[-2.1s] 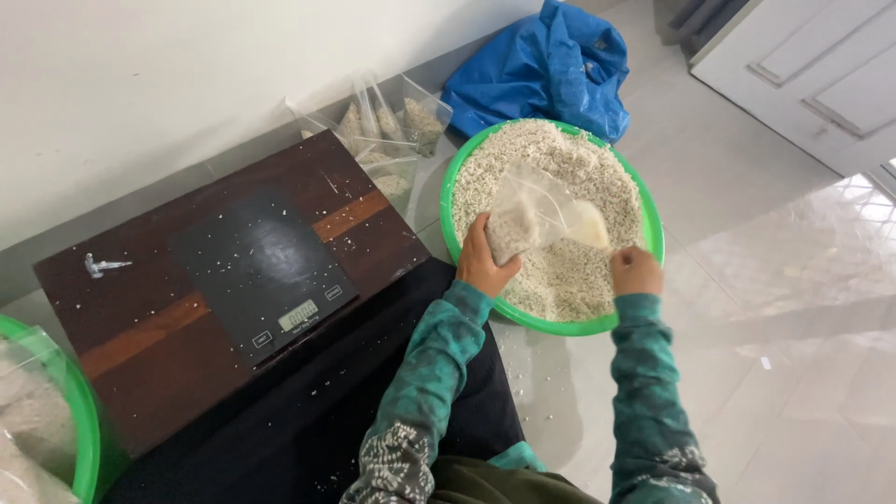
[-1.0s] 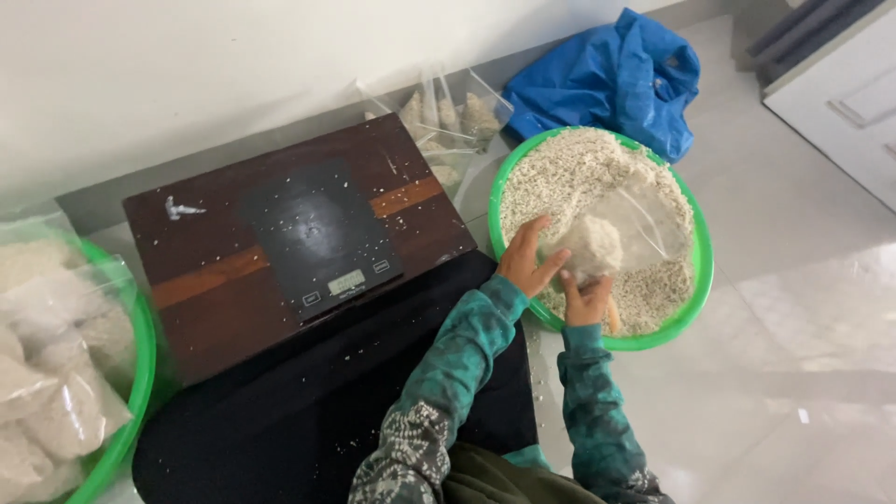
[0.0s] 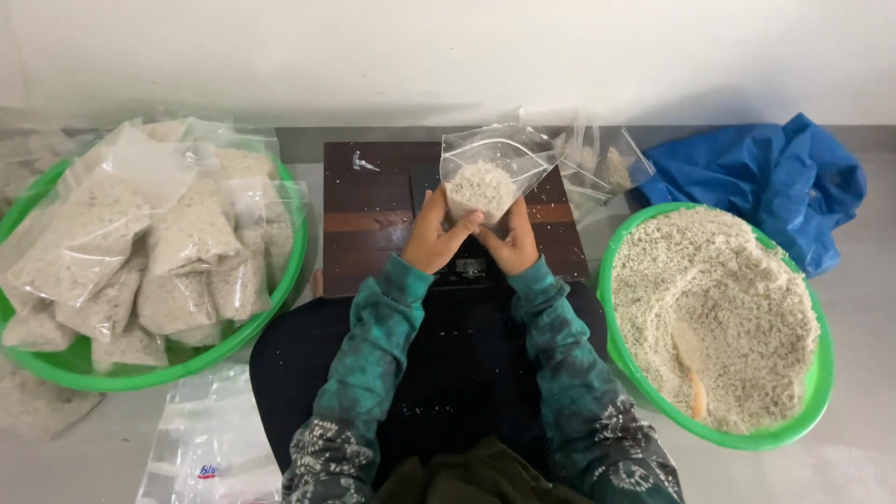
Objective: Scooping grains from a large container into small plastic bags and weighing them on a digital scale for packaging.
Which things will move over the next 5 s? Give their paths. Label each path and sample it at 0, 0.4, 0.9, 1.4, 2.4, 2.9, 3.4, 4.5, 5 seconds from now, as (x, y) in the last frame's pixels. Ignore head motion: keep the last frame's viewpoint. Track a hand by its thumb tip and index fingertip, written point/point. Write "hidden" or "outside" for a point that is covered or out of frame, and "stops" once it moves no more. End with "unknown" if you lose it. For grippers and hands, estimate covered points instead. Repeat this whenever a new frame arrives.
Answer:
clear zip bag filled with grains: (483, 182) (476, 187) (475, 191) (475, 191) (658, 259) (670, 291) (680, 305) (692, 315) (691, 314)
cream scoop with orange handle: (690, 364) (690, 364) (690, 364) (690, 364) (690, 364) (695, 372) (702, 356) (826, 328) (822, 322)
left hand: (477, 216)/(459, 170) (478, 211)/(432, 156) (438, 215)/(400, 164) (425, 219)/(395, 177) (665, 312)/(631, 237) (659, 330)/(650, 267) (656, 334)/(660, 272) (661, 343)/(673, 287) (657, 343)/(674, 288)
right hand: (464, 232)/(505, 179) (464, 234)/(505, 178) (494, 235)/(537, 178) (506, 230)/(536, 185) (665, 319)/(671, 298) (705, 402)/(707, 410) (718, 353)/(707, 367) (843, 366)/(848, 365) (835, 364)/(846, 362)

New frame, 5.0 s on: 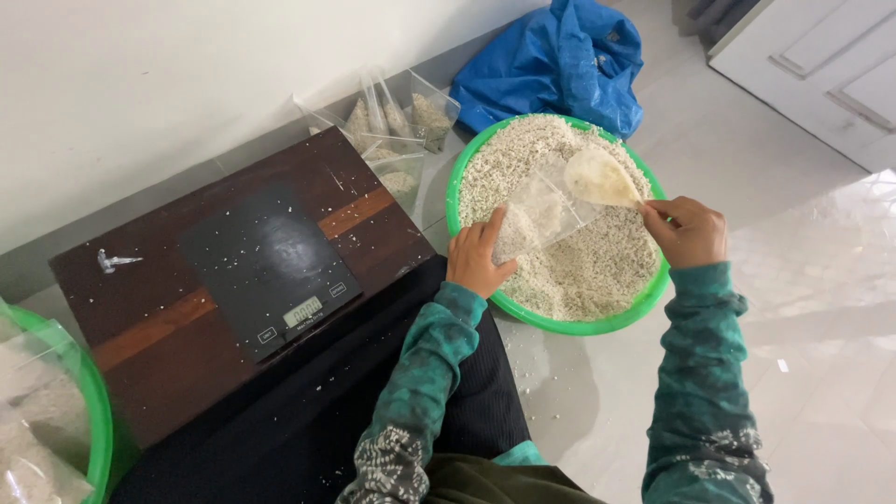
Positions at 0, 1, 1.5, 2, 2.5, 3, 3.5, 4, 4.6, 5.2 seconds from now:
clear zip bag filled with grains: (529, 221) (528, 227) (523, 219) (370, 190) (214, 227) (234, 232) (234, 232) (234, 232) (197, 236) (240, 336)
cream scoop with orange handle: (613, 188) (532, 276) stops
left hand: (513, 264)/(502, 207) (526, 268)/(497, 217) (506, 252)/(491, 215) (345, 250)/(326, 207) (200, 282)/(153, 247) (111, 327)/(74, 303) (122, 320)/(107, 298) (130, 314)/(117, 296) (119, 258)/(93, 235) (137, 341)/(132, 341)
right hand: (642, 213)/(649, 206) (506, 275)/(526, 260) (503, 263)/(536, 228) (377, 251)/(387, 194) (246, 285)/(238, 207) (316, 208)/(311, 179) (332, 209)/(324, 200) (325, 209)/(318, 207) (262, 210)/(252, 179) (284, 257)/(275, 247)

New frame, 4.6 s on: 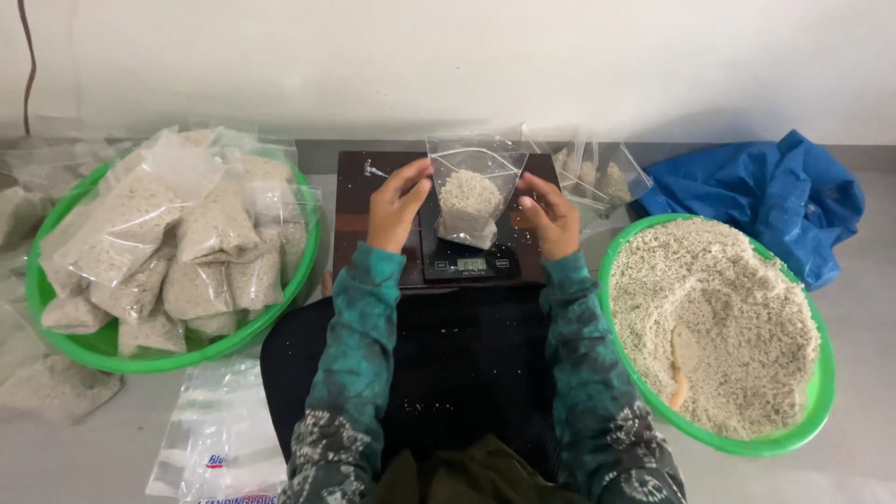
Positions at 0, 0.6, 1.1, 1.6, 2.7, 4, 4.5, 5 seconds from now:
clear zip bag filled with grains: (472, 196) (486, 268) (462, 316) (449, 328) (423, 334) (196, 307) outside (10, 314)
left hand: (433, 184)/(428, 164) (453, 229)/(449, 228) (444, 293)/(439, 283) (435, 298)/(434, 292) (436, 309)/(422, 302) (259, 332)/(166, 327) (74, 320)/outside (111, 323)/(10, 342)
right hand: (520, 201)/(525, 178) (540, 233)/(538, 223) (504, 282)/(505, 274) (477, 291)/(479, 281) (445, 302)/(458, 294) (276, 338)/(275, 312) (286, 353)/(280, 341) (290, 346)/(279, 344)

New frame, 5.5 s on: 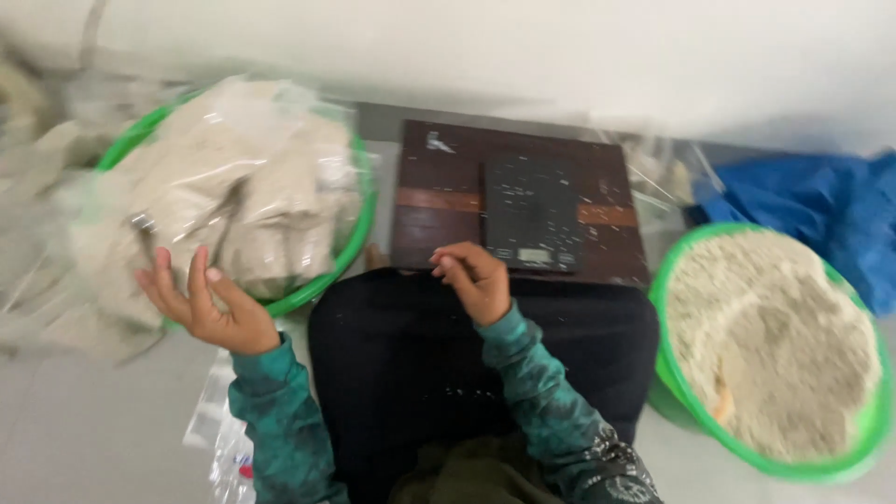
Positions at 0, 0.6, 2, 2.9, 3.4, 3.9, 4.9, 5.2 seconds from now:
left hand: (213, 272)/(207, 247) (488, 233)/(492, 215) (471, 218)/(465, 197) (477, 221)/(473, 205) (478, 221)/(474, 207) (478, 220)/(474, 208) (498, 236)/(478, 203) (500, 242)/(478, 202)
right hand: (446, 263)/(438, 255) (648, 273)/(649, 265) (494, 208)/(510, 170) (581, 221)/(588, 196) (574, 224)/(579, 220) (595, 236)/(586, 231) (566, 252)/(582, 229) (566, 256)/(584, 229)

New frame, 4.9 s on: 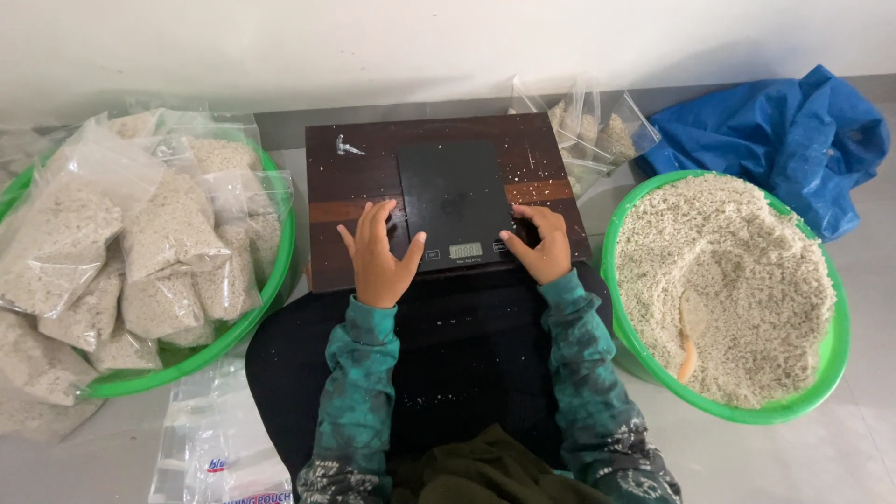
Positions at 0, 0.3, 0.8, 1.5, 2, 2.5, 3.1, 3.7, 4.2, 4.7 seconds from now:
left hand: (422, 233)/(395, 201) (425, 238)/(394, 201) (431, 245)/(397, 202) (434, 248)/(397, 202) (437, 248)/(399, 207) (434, 245)/(397, 206) (434, 245)/(398, 206) (416, 237)/(374, 199) (423, 240)/(381, 205) (426, 242)/(385, 203)

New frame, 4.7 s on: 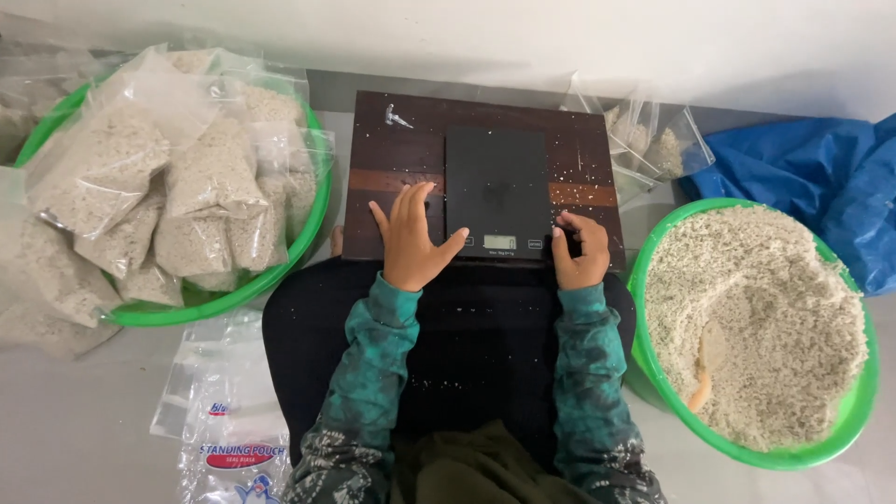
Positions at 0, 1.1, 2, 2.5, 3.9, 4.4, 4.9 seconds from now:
empty clear zip bag: hidden hidden hidden (221, 363) (244, 306) (343, 271) (380, 258)
left hand: (467, 230)/(432, 183) (471, 227)/(438, 181) (225, 383)/(193, 376) (227, 388)/(233, 388) (165, 361)/(110, 343) (375, 286)/(271, 241) (416, 268)/(320, 215)
right hand: (557, 229)/(564, 213) (566, 225)/(562, 217) (227, 344)/(216, 337) (230, 369)/(231, 352) (285, 252)/(280, 245) (389, 266)/(381, 237) (405, 276)/(418, 230)

